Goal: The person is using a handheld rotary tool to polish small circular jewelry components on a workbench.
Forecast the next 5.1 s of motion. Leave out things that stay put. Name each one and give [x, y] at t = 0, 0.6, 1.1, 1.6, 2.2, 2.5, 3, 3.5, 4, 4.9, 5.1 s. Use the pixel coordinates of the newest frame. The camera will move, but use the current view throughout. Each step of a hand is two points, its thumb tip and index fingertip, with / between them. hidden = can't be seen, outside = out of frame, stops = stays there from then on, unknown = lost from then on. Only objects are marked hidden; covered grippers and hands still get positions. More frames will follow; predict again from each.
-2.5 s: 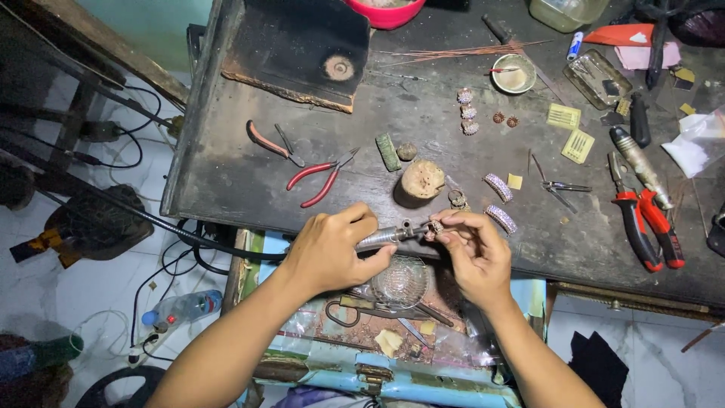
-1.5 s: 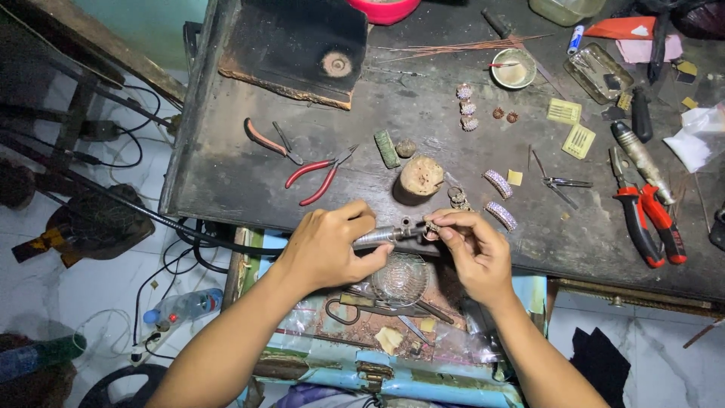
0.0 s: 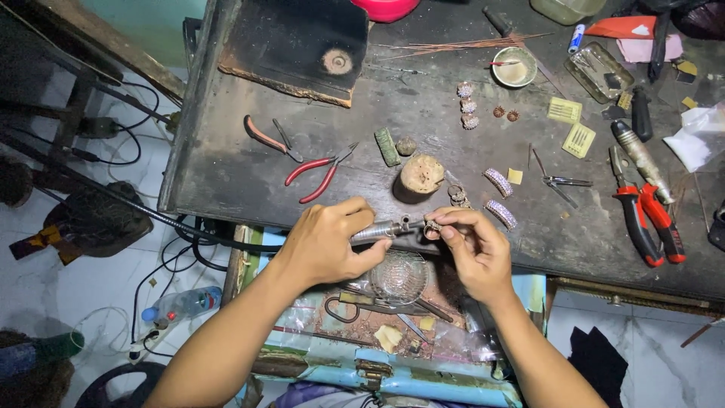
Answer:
right hand: [443, 224]/[438, 222] [443, 228]/[441, 205] [442, 231]/[445, 215] [442, 231]/[446, 215] [440, 232]/[446, 217] [442, 231]/[447, 216] [441, 232]/[448, 216] [445, 229]/[450, 214] [443, 229]/[446, 215] [437, 226]/[441, 216] [447, 225]/[451, 204]

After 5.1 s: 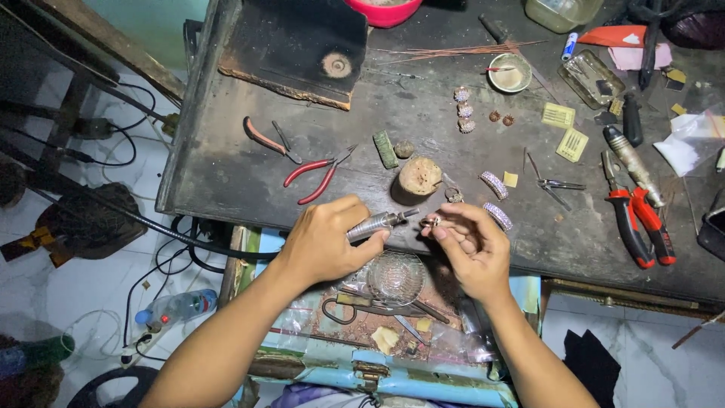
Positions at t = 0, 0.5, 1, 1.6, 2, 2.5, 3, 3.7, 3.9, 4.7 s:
silver rotary tool handpiece: [373, 224] [379, 230] [381, 233] [383, 236] [384, 232] [384, 235] [384, 232] stops
right hand: [443, 228]/[447, 208] [438, 227]/[443, 216] [437, 228]/[447, 232] [435, 229]/[446, 237] [436, 229]/[447, 238] [435, 228]/[446, 237] [436, 227]/[447, 238] [438, 228]/[447, 235] stops

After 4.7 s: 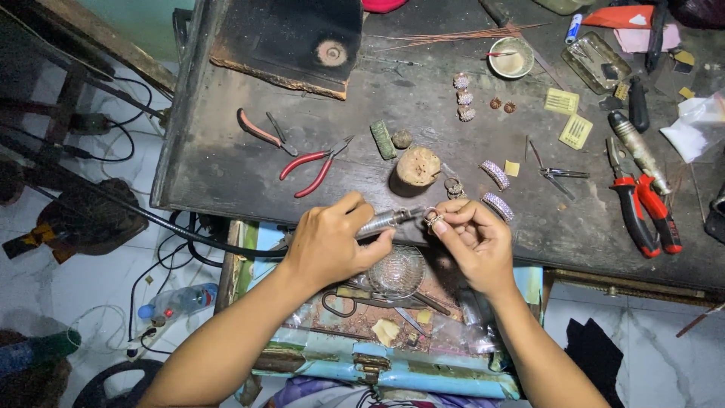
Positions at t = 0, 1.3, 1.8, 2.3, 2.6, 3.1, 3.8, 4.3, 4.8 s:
right hand: [439, 223]/[447, 222] [442, 219]/[440, 204] [434, 219]/[434, 205] [434, 218]/[432, 205] [445, 216]/[441, 198] [433, 227]/[435, 203] [431, 229]/[438, 199] [431, 230]/[438, 209] [428, 230]/[436, 212]

